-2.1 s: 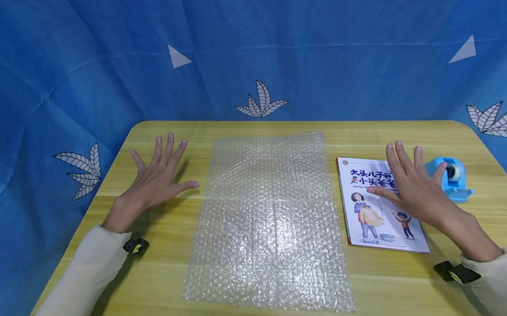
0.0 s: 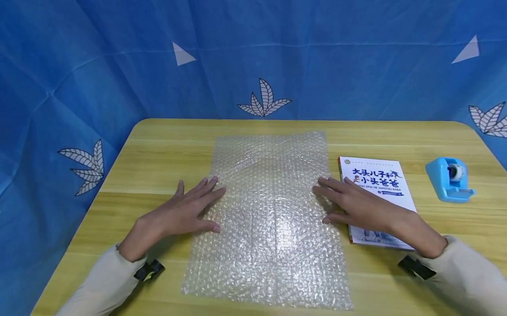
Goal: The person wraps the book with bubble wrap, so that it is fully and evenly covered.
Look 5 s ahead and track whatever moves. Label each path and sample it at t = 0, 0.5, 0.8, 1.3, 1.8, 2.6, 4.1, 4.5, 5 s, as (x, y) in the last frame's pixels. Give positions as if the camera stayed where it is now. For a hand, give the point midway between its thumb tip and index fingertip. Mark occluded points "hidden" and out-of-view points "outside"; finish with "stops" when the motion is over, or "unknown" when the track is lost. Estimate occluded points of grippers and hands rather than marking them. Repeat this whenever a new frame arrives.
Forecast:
clear bubble wrap sheet: (269, 212) (261, 209) (255, 207) (251, 207) (247, 207) (244, 204) (241, 201) stops
left hand: (225, 206) (214, 199) (208, 195) (206, 196) (210, 205) (205, 198) (289, 192) (328, 199) (340, 198)
right hand: (317, 202) (309, 204) (302, 208) (296, 215) (294, 205) (293, 204) (375, 187) (396, 193) (406, 198)

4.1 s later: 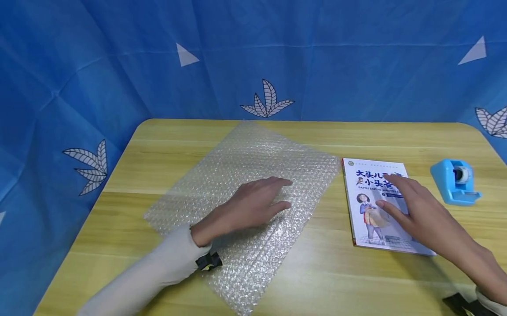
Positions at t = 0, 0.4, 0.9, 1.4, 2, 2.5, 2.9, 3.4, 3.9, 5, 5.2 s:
white illustrated children's book: (383, 203) (383, 203) (383, 203) (383, 203) (382, 206) (382, 204) (383, 204) (361, 201) (321, 197) (250, 196) (245, 196)
left hand: (293, 193) (331, 201) (343, 200) (348, 199) (358, 204) (361, 197) (359, 195) (328, 190) (288, 187) (224, 190) (218, 189)
right hand: (378, 189) (400, 195) (410, 199) (420, 194) (417, 197) (409, 201) (402, 205) (386, 200) (351, 193) (282, 190) (276, 191)

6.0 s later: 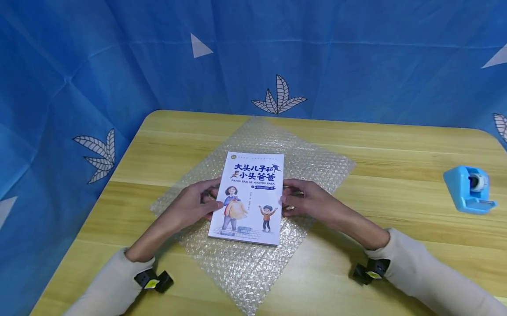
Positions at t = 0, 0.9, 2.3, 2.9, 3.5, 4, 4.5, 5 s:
clear bubble wrap sheet: (253, 202) (262, 204) (297, 208) (297, 208) (297, 207) (297, 205) (298, 200) (298, 199)
white illustrated children's book: (250, 196) (257, 198) (293, 203) stops
left hand: (224, 189) (235, 195) (270, 204) unknown
right hand: (281, 191) (285, 204) (312, 230) (305, 269) (299, 270) (298, 261) (297, 243) (309, 236)

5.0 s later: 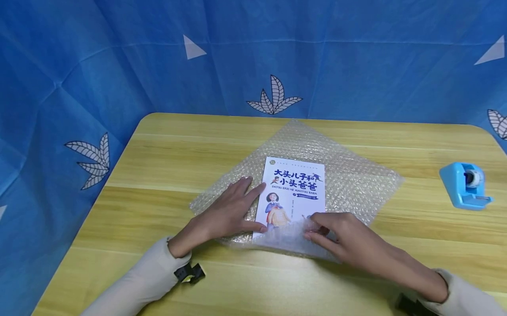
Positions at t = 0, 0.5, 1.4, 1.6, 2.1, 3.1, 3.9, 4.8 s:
left hand: (267, 204) (267, 199) (267, 201) (269, 199) (281, 197) unknown
right hand: (307, 237) (307, 221) (307, 195) (308, 194) (307, 194) (307, 194) (311, 184) (310, 173)

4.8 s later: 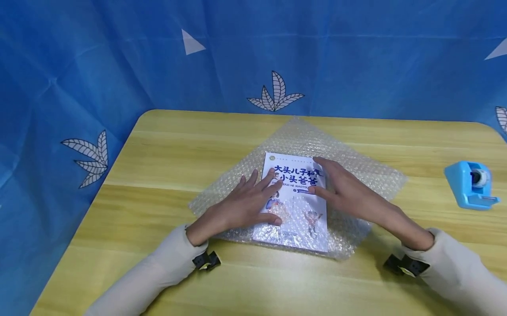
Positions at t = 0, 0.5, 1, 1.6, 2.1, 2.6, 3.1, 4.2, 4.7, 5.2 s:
right hand: (312, 172) (309, 161) (302, 138) (308, 129) (309, 122) (307, 117) (301, 122) (299, 171) (298, 183) (298, 192)

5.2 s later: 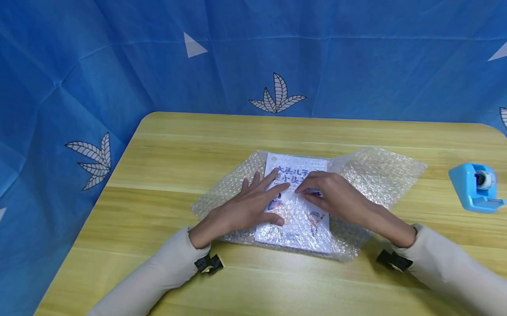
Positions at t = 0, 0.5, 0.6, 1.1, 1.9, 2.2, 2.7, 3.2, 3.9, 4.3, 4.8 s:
right hand: (300, 194) (300, 197) (299, 197) (299, 198) (298, 196) (303, 191) (334, 178) (376, 168) (420, 159) (412, 169) (412, 166)

